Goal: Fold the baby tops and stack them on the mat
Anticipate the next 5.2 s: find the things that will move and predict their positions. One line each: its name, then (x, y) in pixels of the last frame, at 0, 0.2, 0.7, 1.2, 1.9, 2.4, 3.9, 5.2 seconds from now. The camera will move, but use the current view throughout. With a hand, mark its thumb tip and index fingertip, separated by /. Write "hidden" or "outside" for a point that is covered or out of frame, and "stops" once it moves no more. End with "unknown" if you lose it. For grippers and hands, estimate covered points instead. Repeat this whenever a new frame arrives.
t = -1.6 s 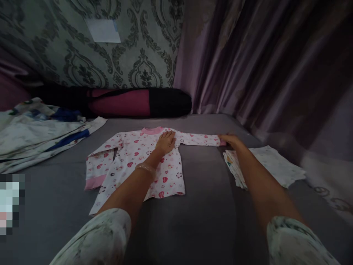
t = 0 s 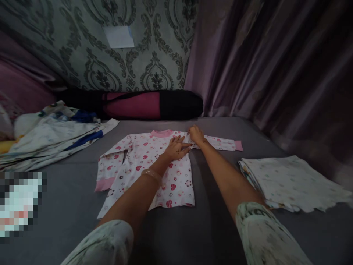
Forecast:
white and pink patterned long-sleeve baby top: (157, 164) (157, 163) (156, 165) (156, 165) (156, 165) (156, 165) (149, 165) (154, 162)
left hand: (190, 149)/(192, 145) (190, 149)/(191, 145) (188, 144)/(187, 138) (191, 148)/(188, 138) (178, 149)/(175, 140) (160, 141)/(159, 134) (109, 168)/(95, 177) (74, 154)/(70, 157)
right hand: (191, 131)/(188, 132) (191, 132)/(188, 132) (190, 139)/(188, 136) (208, 140)/(209, 136) (205, 136)/(208, 132) (165, 138)/(169, 132) (132, 140)/(137, 136) (132, 140)/(137, 135)

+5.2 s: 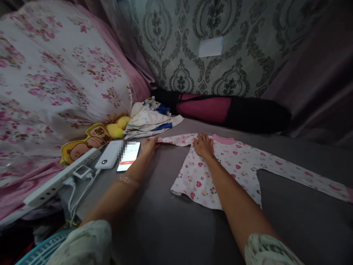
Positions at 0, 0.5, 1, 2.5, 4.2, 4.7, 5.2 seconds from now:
white and pink patterned long-sleeve baby top: (220, 168) (221, 167) (219, 168) (218, 169) (218, 169) (220, 174) (220, 176)
left hand: (158, 137)/(156, 138) (160, 135)/(159, 132) (154, 122)/(152, 120) (173, 136)/(173, 132) (175, 162)/(172, 166) (187, 197)/(178, 178) (179, 185)/(178, 172)
right hand: (195, 139)/(198, 135) (196, 139)/(198, 136) (196, 140)/(199, 134) (195, 141)/(198, 135) (268, 197)/(264, 205) (253, 213)/(266, 240) (257, 215)/(268, 232)

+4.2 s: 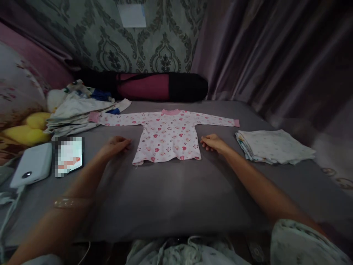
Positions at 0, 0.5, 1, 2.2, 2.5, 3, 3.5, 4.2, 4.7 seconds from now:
left hand: (132, 140)/(130, 145) (147, 160)/(138, 152) (139, 155)/(136, 147) (139, 134)/(138, 138) (142, 133)/(141, 135) (141, 132)/(139, 132) (152, 130)/(154, 126) (158, 132)/(154, 126) (161, 149)/(159, 140)
right hand: (201, 138)/(200, 143) (194, 150)/(201, 159) (197, 150)/(202, 155) (199, 129)/(198, 135) (191, 128)/(195, 130) (196, 129)/(196, 129) (186, 129)/(185, 125) (179, 129)/(183, 123) (165, 149)/(164, 139)

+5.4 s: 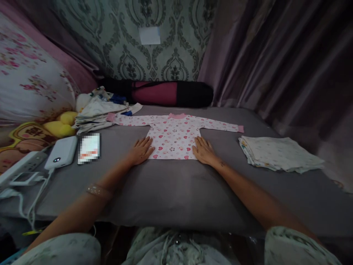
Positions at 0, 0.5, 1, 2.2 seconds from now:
left hand: (154, 148)/(152, 140) (173, 133)/(173, 129) (176, 123)/(175, 119) (177, 120)/(174, 116)
right hand: (194, 147)/(195, 139) (183, 133)/(184, 128) (181, 122)/(183, 118) (195, 121)/(199, 119)

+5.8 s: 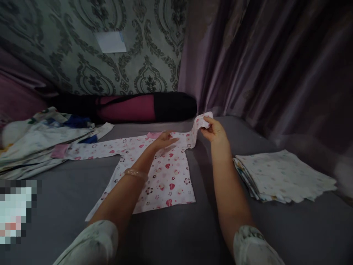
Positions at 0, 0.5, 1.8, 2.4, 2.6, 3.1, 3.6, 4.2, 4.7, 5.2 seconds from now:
right hand: (202, 117)/(206, 115) (185, 115)/(189, 111) (162, 136)/(160, 135) (149, 145)/(151, 137) (153, 144)/(158, 136) (173, 141)/(179, 134) (169, 140)/(175, 133) (166, 137)/(170, 132) (164, 139)/(166, 132) (156, 137)/(162, 131)

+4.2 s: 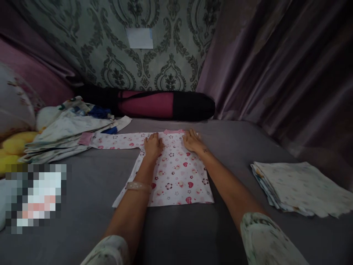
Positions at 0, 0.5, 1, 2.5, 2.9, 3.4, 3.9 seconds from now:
left hand: (161, 139)/(160, 134) (158, 139)/(158, 134) (154, 138)/(155, 132) (141, 134)/(143, 129) (143, 135)/(145, 130) (153, 135)/(154, 131) (156, 137)/(158, 133)
right hand: (183, 136)/(186, 132) (181, 138)/(182, 131) (174, 136)/(179, 130) (149, 142)/(151, 134) (148, 143)/(151, 135) (163, 136)/(165, 131) (167, 135)/(168, 130)

